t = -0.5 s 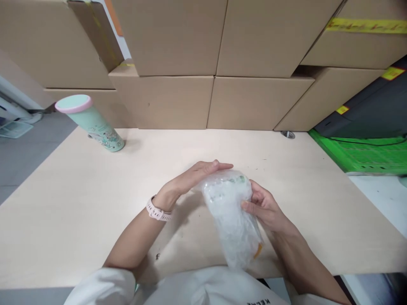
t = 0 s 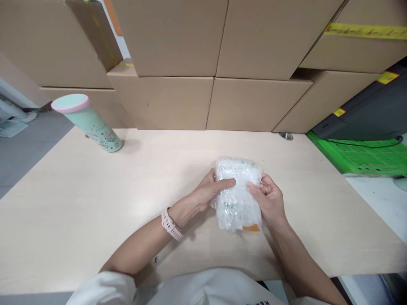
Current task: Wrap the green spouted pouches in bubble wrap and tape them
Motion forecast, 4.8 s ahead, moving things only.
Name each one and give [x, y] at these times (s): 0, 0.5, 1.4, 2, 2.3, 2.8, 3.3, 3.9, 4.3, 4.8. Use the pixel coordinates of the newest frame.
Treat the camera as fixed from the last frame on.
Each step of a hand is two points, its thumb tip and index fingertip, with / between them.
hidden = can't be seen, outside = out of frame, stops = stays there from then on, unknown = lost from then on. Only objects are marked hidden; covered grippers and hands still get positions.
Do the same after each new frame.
green spouted pouch: [238, 188] [231, 183] [219, 186] [199, 191] [198, 219] [211, 201] [195, 202] [190, 196] [199, 201] [197, 199]
bubble wrap sheet with orange tape: [238, 194] [229, 190] [218, 191] [220, 176] [226, 166] [239, 179] [262, 199] [253, 196] [260, 197] [259, 195]
left hand: [241, 182]/[236, 171] [228, 180]/[228, 157] [208, 204]/[204, 175] [171, 178]/[183, 172] [165, 174]/[170, 168] [183, 192]/[184, 180] [184, 185]/[197, 184] [179, 191]/[178, 195] [189, 199]/[185, 203] [174, 189]/[174, 182]
right hand: [246, 182]/[247, 177] [232, 188]/[237, 166] [227, 193]/[244, 171] [238, 178]/[231, 160] [309, 143]/[293, 126] [250, 183]/[244, 181] [205, 206]/[201, 193] [206, 201]/[204, 185] [214, 193]/[218, 174] [203, 191]/[204, 174]

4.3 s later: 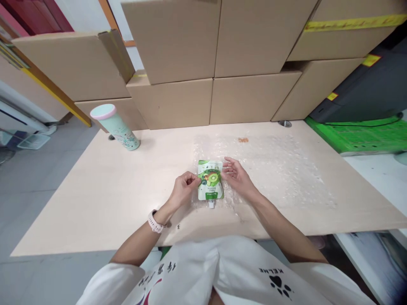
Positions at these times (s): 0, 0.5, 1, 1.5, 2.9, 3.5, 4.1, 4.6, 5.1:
bubble wrap sheet with orange tape: [259, 172] [260, 172] [259, 170] [256, 168] [255, 169] [254, 169] [247, 170] [235, 166] [233, 164]
left hand: [202, 179]/[199, 183] [188, 174]/[187, 169] [192, 176]/[188, 168] [198, 180]/[192, 183] [225, 202]/[228, 200] [226, 202]/[228, 205] [202, 175]/[197, 163] [220, 196]/[228, 189] [202, 175]/[197, 167]
right hand: [221, 173]/[223, 158] [212, 173]/[212, 161] [212, 175]/[211, 164] [212, 176]/[211, 166] [229, 172]/[226, 175] [230, 165]/[225, 166] [219, 176]/[216, 176] [229, 171]/[225, 173] [221, 179]/[216, 173]

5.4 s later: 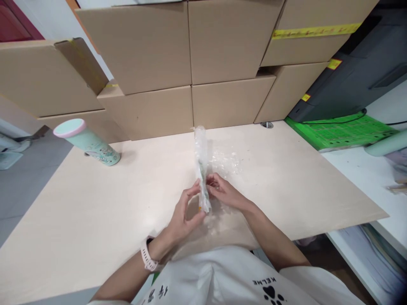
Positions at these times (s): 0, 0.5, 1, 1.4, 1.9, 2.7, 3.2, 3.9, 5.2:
green spouted pouch: [203, 186] [209, 181] [208, 182] [206, 181] [208, 179] [209, 184] [205, 182] [207, 183] [202, 190]
bubble wrap sheet with orange tape: [213, 170] [211, 170] [208, 172] [207, 171] [208, 171] [210, 189] [205, 184] [208, 185] [232, 159]
left hand: [204, 210]/[200, 187] [212, 210]/[222, 199] [221, 212]/[222, 205] [217, 210]/[225, 200] [219, 209]/[220, 195] [207, 189]/[205, 177] [205, 192]/[202, 172] [197, 187]/[190, 171] [198, 192]/[199, 181]
right hand: [206, 186]/[204, 184] [228, 177]/[231, 175] [221, 178]/[225, 183] [217, 183]/[217, 182] [210, 185]/[211, 177] [213, 180]/[217, 173] [205, 185]/[202, 168] [218, 170]/[224, 162] [248, 160]/[243, 152]

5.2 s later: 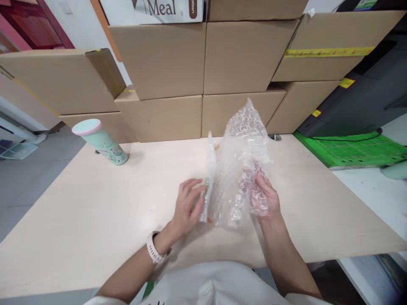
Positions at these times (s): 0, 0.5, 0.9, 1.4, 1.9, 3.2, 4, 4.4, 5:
green spouted pouch: [206, 197] [209, 194] [210, 189] [209, 189] [205, 183] [190, 181] [201, 177] [195, 187] [195, 188]
bubble wrap sheet with orange tape: [238, 169] [244, 168] [247, 180] [252, 184] [254, 186] [245, 177] stops
left hand: [202, 199]/[204, 188] [205, 207]/[204, 181] [200, 197]/[201, 186] [206, 204]/[207, 186] [193, 199]/[192, 176] [179, 201]/[185, 193] [177, 203]/[183, 189] [176, 204]/[181, 188] [185, 202]/[182, 192]
right hand: [255, 172]/[251, 163] [259, 178]/[253, 169] [301, 174]/[330, 162] [229, 191]/[222, 188] [229, 192]/[223, 187] [193, 187]/[201, 179] [205, 183]/[207, 175] [201, 193]/[199, 184] [205, 196]/[195, 189]

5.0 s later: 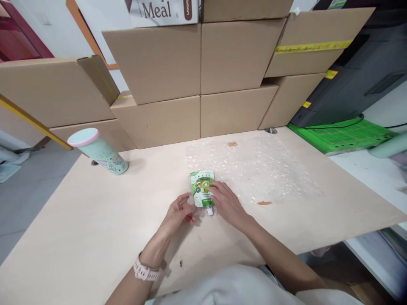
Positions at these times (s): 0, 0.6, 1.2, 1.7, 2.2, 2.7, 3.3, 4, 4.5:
green spouted pouch: [203, 189] [220, 185] [221, 187] [224, 192] [237, 194] [231, 187] [233, 189] [238, 182] [237, 183]
bubble wrap sheet with orange tape: [251, 172] [250, 170] [251, 167] [252, 168] [254, 173] [245, 169] [248, 173] [242, 169] [242, 170]
left hand: [197, 204]/[191, 195] [239, 206]/[241, 197] [239, 210]/[242, 207] [219, 196]/[214, 184] [244, 206]/[239, 184] [252, 207]/[257, 193] [228, 197]/[213, 181] [248, 202]/[258, 194] [249, 204]/[256, 201]
right hand: [216, 195]/[204, 189] [232, 183]/[229, 197] [239, 188]/[244, 197] [236, 192]/[228, 191] [234, 200]/[229, 198] [253, 189]/[252, 193] [240, 199]/[237, 191] [258, 181]/[260, 185] [259, 175]/[261, 180]

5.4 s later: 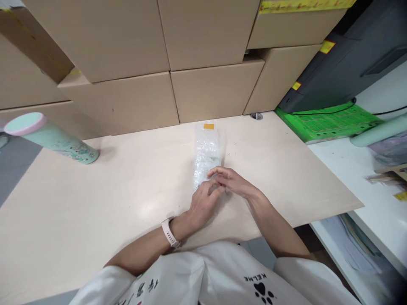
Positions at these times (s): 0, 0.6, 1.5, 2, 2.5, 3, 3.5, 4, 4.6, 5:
green spouted pouch: [207, 173] [207, 172] [208, 176] [204, 173] [204, 174] [209, 156] [203, 180] [198, 178] [185, 179] [187, 177]
bubble wrap sheet with orange tape: [209, 158] [206, 158] [209, 180] [204, 175] [203, 177] [208, 146] [214, 168] [216, 157] [230, 153] [226, 165]
left hand: [215, 194]/[224, 188] [215, 193]/[214, 196] [206, 171]/[203, 159] [205, 176]/[202, 155] [197, 170]/[193, 155] [197, 170]/[192, 153] [199, 166]/[199, 159] [202, 177]/[196, 161] [168, 174]/[164, 154] [194, 190]/[189, 173]
right hand: [213, 178]/[208, 178] [209, 175]/[215, 173] [212, 172]/[216, 166] [205, 180]/[201, 163] [213, 169]/[212, 163] [213, 172]/[224, 147] [219, 164]/[211, 158] [238, 154]/[227, 150] [272, 146]/[276, 139] [216, 170]/[209, 171]

